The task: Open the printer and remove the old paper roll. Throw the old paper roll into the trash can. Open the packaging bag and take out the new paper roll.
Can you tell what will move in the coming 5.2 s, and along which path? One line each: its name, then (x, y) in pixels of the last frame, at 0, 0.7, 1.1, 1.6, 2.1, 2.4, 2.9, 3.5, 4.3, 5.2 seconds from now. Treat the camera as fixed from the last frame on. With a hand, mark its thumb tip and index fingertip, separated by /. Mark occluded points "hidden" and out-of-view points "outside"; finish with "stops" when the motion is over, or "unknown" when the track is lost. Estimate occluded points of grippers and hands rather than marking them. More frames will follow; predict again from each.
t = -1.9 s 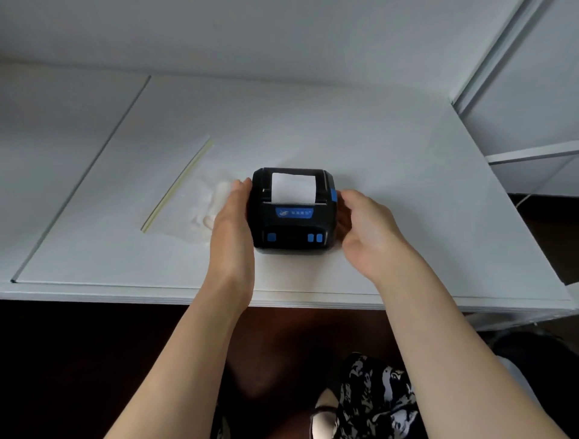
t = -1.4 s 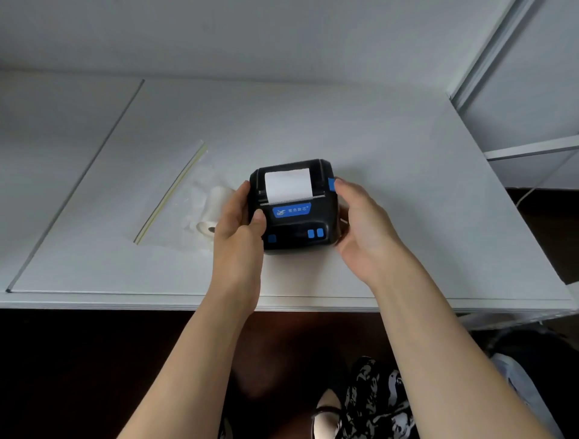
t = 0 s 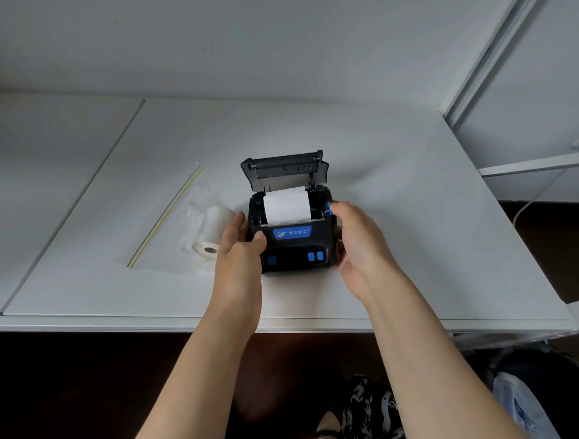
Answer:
black portable printer: (292, 228) (295, 231) (294, 232) (311, 228) stops
small nearly used-up paper roll: (287, 206) (287, 206) (291, 209) (316, 195) (445, 274) outside outside outside hidden hidden
clear zip bag: (181, 230) (181, 230) (181, 230) (181, 230) (181, 230) (181, 230) (181, 230) (181, 230) (181, 230) (209, 241)
left hand: (260, 239)/(244, 210) (266, 232)/(261, 196) (264, 231)/(260, 198) (259, 226)/(252, 191) (393, 264)/(381, 245) (503, 349)/(491, 340) outside (539, 341)/(554, 342) (132, 201)/(127, 190) (198, 188)/(196, 203)
right hand: (328, 207)/(318, 210) (325, 215)/(319, 192) (310, 215)/(305, 210) (342, 184)/(337, 193) (439, 259)/(450, 281) (547, 361)/(572, 367) outside (574, 392)/outside (227, 210)/(204, 194) (203, 193)/(201, 198)

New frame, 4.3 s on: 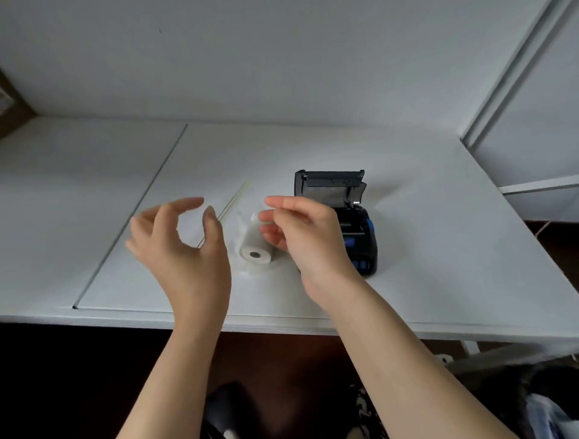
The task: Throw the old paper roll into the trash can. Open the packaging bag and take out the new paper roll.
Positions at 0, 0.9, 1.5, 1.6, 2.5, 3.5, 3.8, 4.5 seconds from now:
clear zip bag: (240, 231) (263, 243) (274, 244) (274, 245) stops
full white paper roll with red label: (257, 244) (257, 244) (266, 258) stops
left hand: (207, 206)/(201, 197) (258, 197)/(256, 210) (258, 208)/(270, 212) (260, 209)/(271, 213) (271, 217)/(278, 221) (270, 219)/(269, 212) (273, 217)/(272, 214) (270, 209)/(274, 215)
right hand: (280, 217)/(264, 202) (261, 202)/(258, 206) (268, 202)/(264, 201) (267, 203)/(263, 200) (269, 203)/(266, 209) (276, 206)/(272, 209) (280, 208)/(271, 209) (277, 211)/(274, 216)

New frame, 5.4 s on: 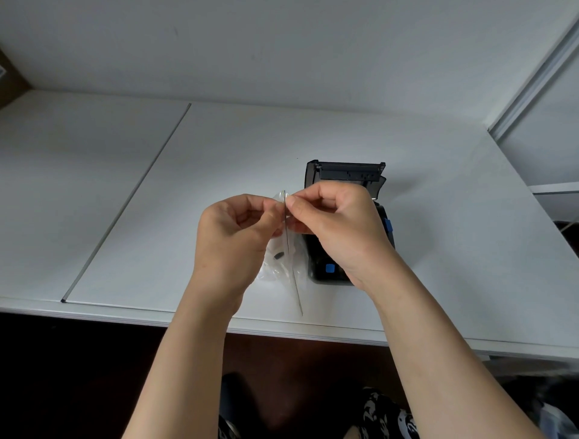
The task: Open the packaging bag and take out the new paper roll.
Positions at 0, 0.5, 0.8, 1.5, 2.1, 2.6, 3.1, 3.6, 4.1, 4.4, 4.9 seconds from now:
clear zip bag: (284, 251) (278, 254) (277, 249) (284, 246) (286, 237) (287, 237) (277, 228) (283, 222) (275, 219) (254, 208) (260, 222)
full white paper roll with red label: (277, 253) (275, 255) (272, 254) (275, 256) (275, 256) (274, 257) (272, 252) (276, 257) (275, 246) (241, 234) (248, 235)
left hand: (280, 203)/(285, 212) (273, 201)/(282, 212) (266, 199)/(275, 206) (272, 202)/(278, 210) (292, 205)/(286, 213) (274, 198)/(280, 216) (258, 190)/(264, 206) (290, 201)/(285, 219) (241, 185)/(249, 197) (214, 169)/(219, 180) (225, 214)/(205, 207)
right hand: (289, 201)/(284, 207) (286, 197)/(287, 206) (278, 210)/(280, 215) (291, 202)/(288, 208) (292, 208)/(288, 209) (283, 206)/(283, 206) (289, 199)/(289, 202) (289, 209)/(289, 209) (298, 201)/(298, 200) (291, 206)/(308, 186) (295, 230)/(286, 219)

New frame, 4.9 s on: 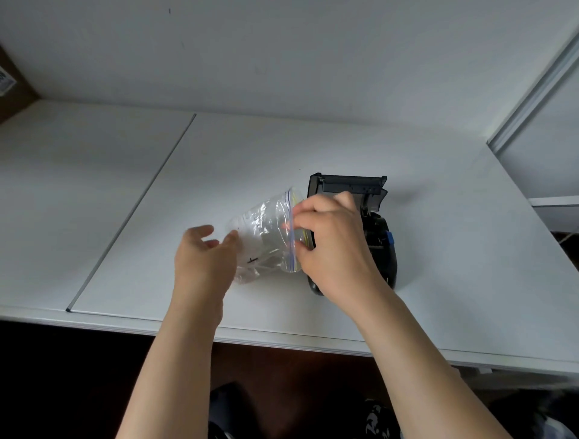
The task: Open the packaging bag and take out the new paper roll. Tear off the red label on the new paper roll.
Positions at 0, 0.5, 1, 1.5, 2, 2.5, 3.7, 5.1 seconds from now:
clear zip bag: (265, 235) (270, 245) (267, 243) (254, 235) (233, 204) stops
full white paper roll with red label: (252, 246) (263, 247) (269, 245) (282, 233) (303, 195) (309, 198) (289, 205) (292, 207)
left hand: (229, 225)/(209, 218) (248, 239)/(247, 243) (239, 236)/(247, 239) (222, 236)/(228, 229) (202, 216)/(203, 225) (258, 197)/(268, 200) (299, 216)/(283, 190) (305, 215)/(280, 189)
right hand: (297, 242)/(289, 231) (291, 254)/(278, 234) (295, 251)/(277, 235) (278, 248)/(285, 223) (295, 212)/(328, 192) (304, 217)/(331, 187) (317, 202)/(307, 196) (322, 203)/(314, 202)

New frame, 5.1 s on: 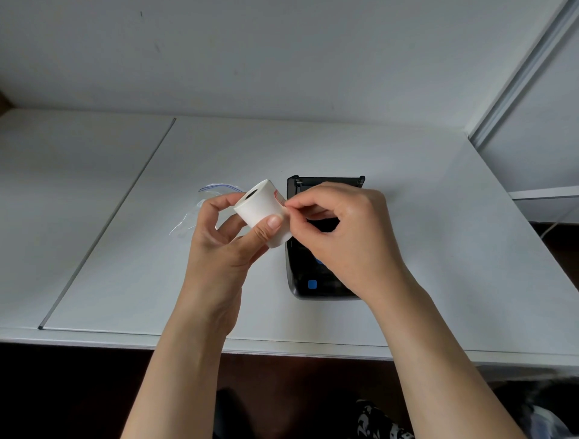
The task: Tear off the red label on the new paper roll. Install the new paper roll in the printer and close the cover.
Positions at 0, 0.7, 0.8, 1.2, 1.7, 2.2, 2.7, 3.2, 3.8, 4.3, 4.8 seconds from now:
full white paper roll with red label: (265, 213) (266, 213) (266, 212) (266, 211) (255, 208) (280, 215) (310, 204) (360, 186) (359, 193) (356, 202) (348, 219)
left hand: (278, 221)/(254, 194) (278, 222)/(256, 195) (278, 222)/(257, 194) (270, 215)/(261, 190) (247, 205)/(259, 204) (267, 205)/(267, 203) (281, 195)/(286, 190) (324, 212)/(319, 185) (320, 222)/(310, 212) (322, 235)/(322, 234) (316, 242)/(325, 240)
right hand: (295, 208)/(288, 206) (299, 212)/(296, 208) (299, 211)/(296, 207) (303, 206)/(302, 207) (318, 210)/(314, 194) (316, 207)/(297, 170) (319, 211)/(309, 169) (357, 195)/(354, 167) (352, 199)/(348, 173) (354, 206)/(349, 182) (349, 223)/(339, 199)

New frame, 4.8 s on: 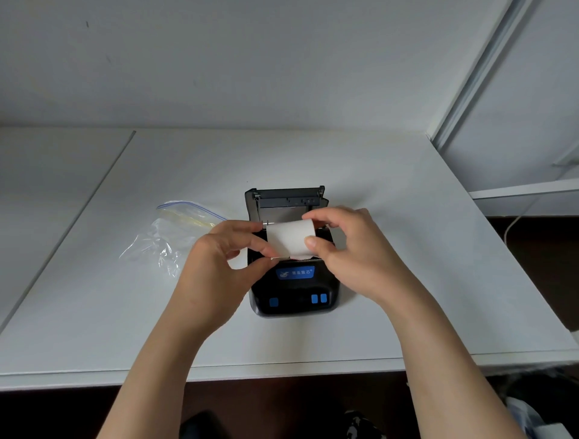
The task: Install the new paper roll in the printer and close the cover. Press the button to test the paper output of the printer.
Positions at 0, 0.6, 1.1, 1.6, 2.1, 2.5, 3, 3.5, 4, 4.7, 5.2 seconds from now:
black portable printer: (294, 269) (294, 269) (294, 269) (294, 269) (292, 266) (290, 266) (284, 257) (282, 251) (285, 251) (284, 244) (284, 244)
full white paper roll with red label: (290, 239) (288, 242) (283, 244) (283, 246) (293, 251) stops
left hand: (274, 257)/(281, 256) (273, 255)/(279, 255) (273, 261)/(279, 258) (265, 264)/(279, 262) (245, 260)/(262, 267) (256, 240)/(262, 238) (248, 238)/(256, 230) (242, 240)/(253, 232) (271, 300)/(253, 233) (264, 273)/(249, 224) (264, 274)/(248, 226)
right hand: (308, 235)/(299, 211) (305, 234)/(299, 221) (332, 197)/(328, 197) (329, 192)/(315, 199) (319, 235)/(323, 218) (321, 245)/(317, 229) (318, 238)/(307, 222) (319, 238)/(312, 223) (323, 261)/(312, 246) (323, 249)/(313, 233) (322, 249)/(313, 231)

